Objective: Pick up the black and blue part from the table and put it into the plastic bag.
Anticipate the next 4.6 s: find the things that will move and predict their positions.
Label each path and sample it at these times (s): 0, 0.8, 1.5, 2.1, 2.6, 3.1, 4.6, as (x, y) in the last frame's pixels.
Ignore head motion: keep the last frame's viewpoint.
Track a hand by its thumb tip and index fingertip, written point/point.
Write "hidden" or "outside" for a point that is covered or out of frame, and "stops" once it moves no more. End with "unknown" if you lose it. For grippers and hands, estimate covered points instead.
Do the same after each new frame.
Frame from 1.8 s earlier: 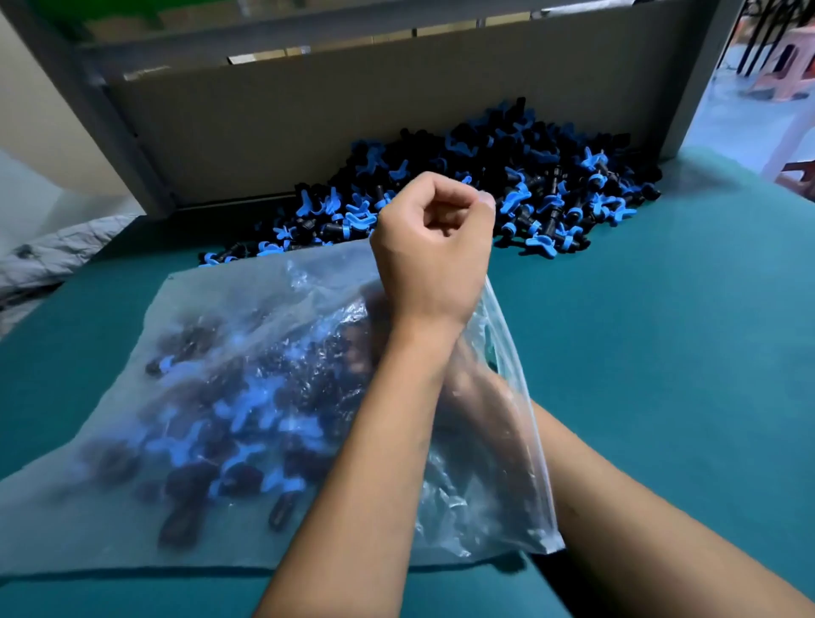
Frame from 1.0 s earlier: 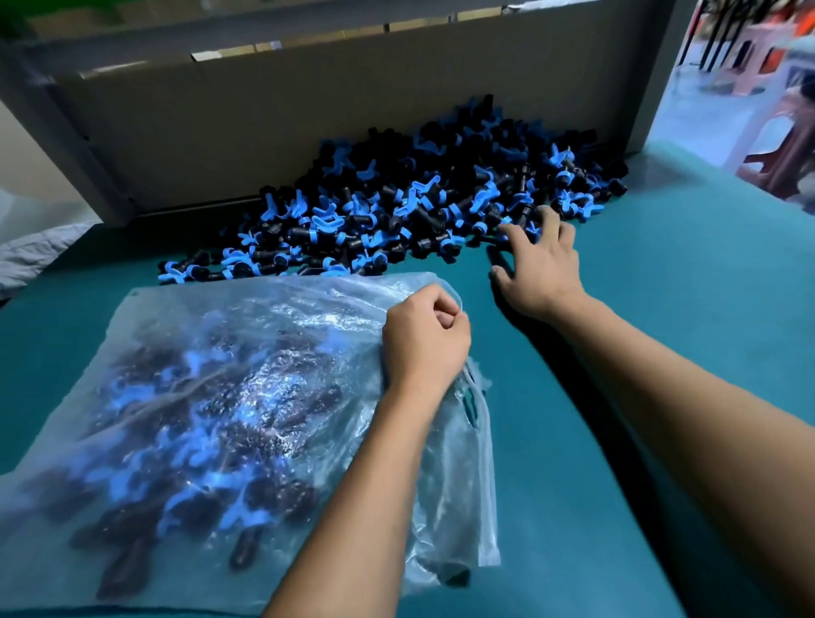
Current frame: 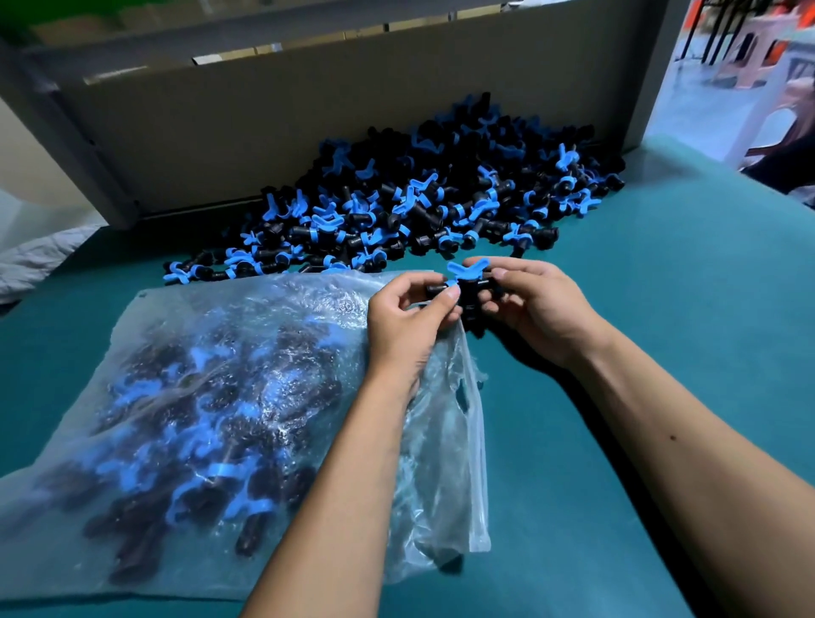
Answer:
black and blue valve part: (469, 283) (459, 284) (460, 267) (456, 281) hidden hidden hidden
black and blue valve part: (528, 236) (528, 236) (528, 236) (528, 236) (528, 236) (528, 236) (461, 277)
left hand: (453, 291)/(444, 281) (454, 301)/(441, 287) (444, 257)/(439, 283) (413, 280)/(417, 268) (416, 208)/(423, 210) (409, 238)/(416, 238) (442, 288)/(436, 274)
right hand: (489, 276)/(467, 270) (465, 289)/(474, 280) (474, 270)/(474, 272) (482, 281)/(474, 266) unknown

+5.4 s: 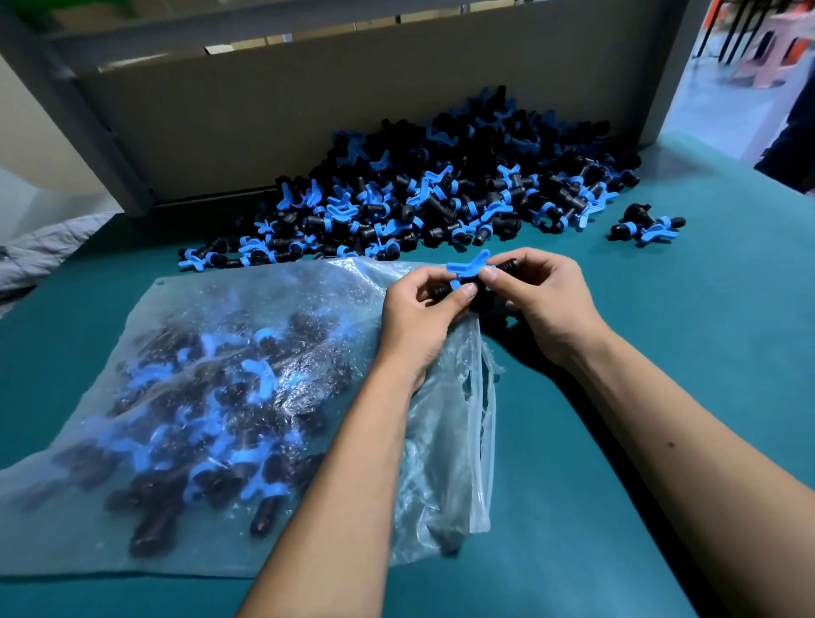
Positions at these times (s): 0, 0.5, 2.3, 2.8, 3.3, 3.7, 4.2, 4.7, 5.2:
black and blue valve part: (644, 226) (644, 226) (644, 226) (644, 217) (548, 257) (493, 279) (482, 269) (476, 278) (461, 272)
left hand: (469, 292)/(460, 283) (453, 266)/(441, 281) (440, 207)/(440, 198) (471, 299)/(474, 296) (462, 300)/(467, 291) (462, 260)/(452, 239) (452, 275)/(446, 274) (458, 288)/(452, 274) (437, 283)/(433, 269)
right hand: (482, 270)/(485, 269) (463, 292)/(479, 270) unknown

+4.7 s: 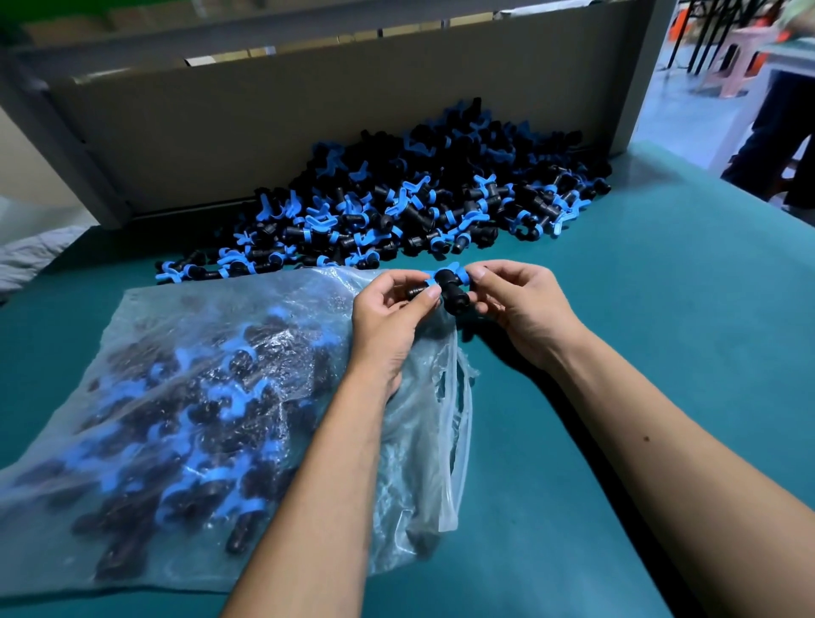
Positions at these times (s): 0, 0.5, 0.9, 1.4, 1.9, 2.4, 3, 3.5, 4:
black and blue valve part: (450, 287) (435, 282) (443, 284) (447, 269) (493, 247) hidden hidden hidden hidden
black and blue valve part: hidden hidden hidden hidden hidden hidden hidden (445, 254) (456, 270)
left hand: (435, 297)/(429, 283) (415, 292)/(410, 278) (426, 295)/(421, 281) (424, 265)/(415, 270) (420, 314)/(414, 294) (424, 225)/(420, 212) (398, 242)/(395, 227) (430, 308)/(441, 295) (418, 261)/(428, 272)
right hand: (469, 272)/(462, 276) (466, 275)/(468, 274) (465, 276)/(467, 270) (451, 288)/(461, 273) (518, 252)/(510, 258) (401, 320)/(386, 322) (431, 294)/(415, 293) (440, 270)/(430, 253) (483, 266)/(503, 258)

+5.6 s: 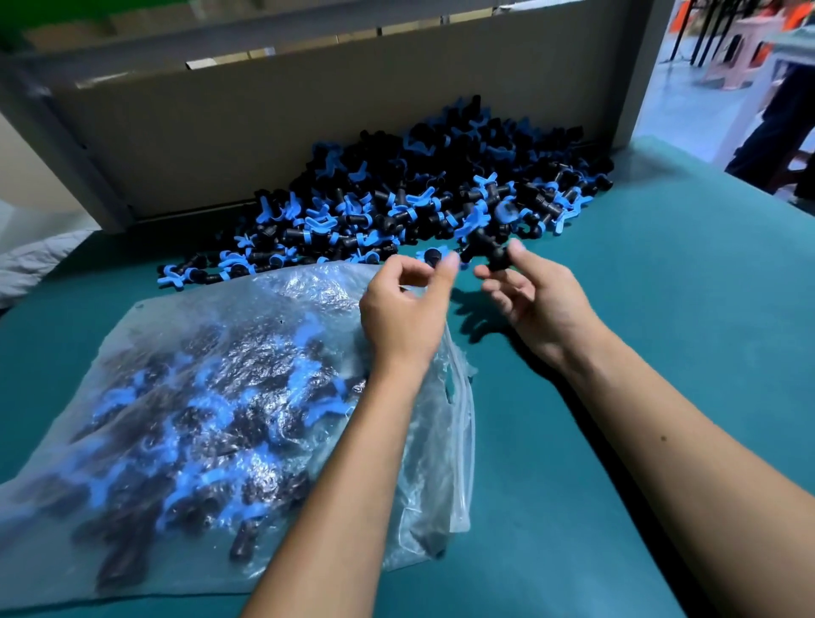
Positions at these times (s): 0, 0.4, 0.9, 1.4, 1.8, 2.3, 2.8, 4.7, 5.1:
clear plastic zip bag: (248, 431) (246, 427) (238, 423) (226, 427) (238, 430) (243, 432) (243, 432) (246, 430) (226, 427)
black and blue valve part: (486, 238) (470, 273) hidden hidden hidden hidden hidden hidden hidden
black and blue valve part: hidden hidden hidden hidden (452, 263) (463, 264) (456, 283) (488, 250) hidden
left hand: (450, 256)/(432, 277) (413, 286)/(415, 287) (427, 220)/(426, 235) (407, 248)/(405, 258) (419, 313)/(434, 294) (432, 266)/(422, 281) (444, 297)/(435, 286) (412, 289)/(416, 284) (402, 216)/(405, 225)
right hand: (505, 247)/(488, 260) (484, 284)/(476, 262) unknown

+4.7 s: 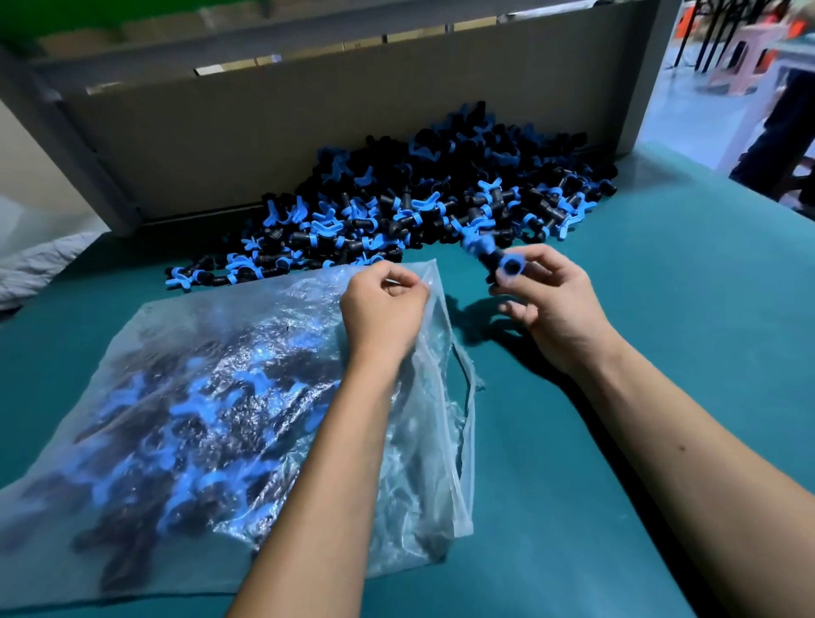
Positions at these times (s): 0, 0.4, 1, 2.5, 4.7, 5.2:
clear plastic zip bag: (252, 431) (235, 428) (232, 429) (250, 434) (233, 430) (245, 431)
black and blue valve part: (481, 233) (481, 233) (481, 233) (455, 279) hidden hidden
left hand: (417, 293)/(421, 288) (409, 222)/(411, 230) (408, 263)/(412, 264) (427, 287)/(421, 285) (414, 216)/(416, 225) (427, 286)/(429, 284)
right hand: (496, 277)/(506, 264) (413, 330)/(413, 338) (463, 266)/(442, 267) (491, 263)/(486, 283) unknown

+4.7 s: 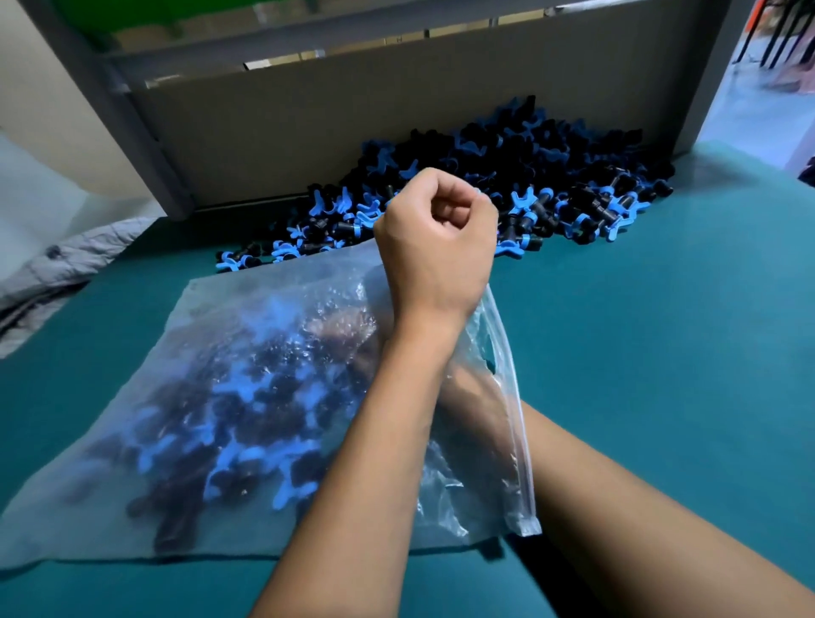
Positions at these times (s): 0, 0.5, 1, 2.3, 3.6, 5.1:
black and blue valve part: (514, 246) (514, 246) (503, 262) (513, 284) (525, 249) hidden
left hand: (468, 208)/(471, 216) (472, 279)/(475, 278) (470, 311)/(472, 305) (503, 298)/(493, 281) (490, 258)/(488, 288) (466, 222)/(467, 221)

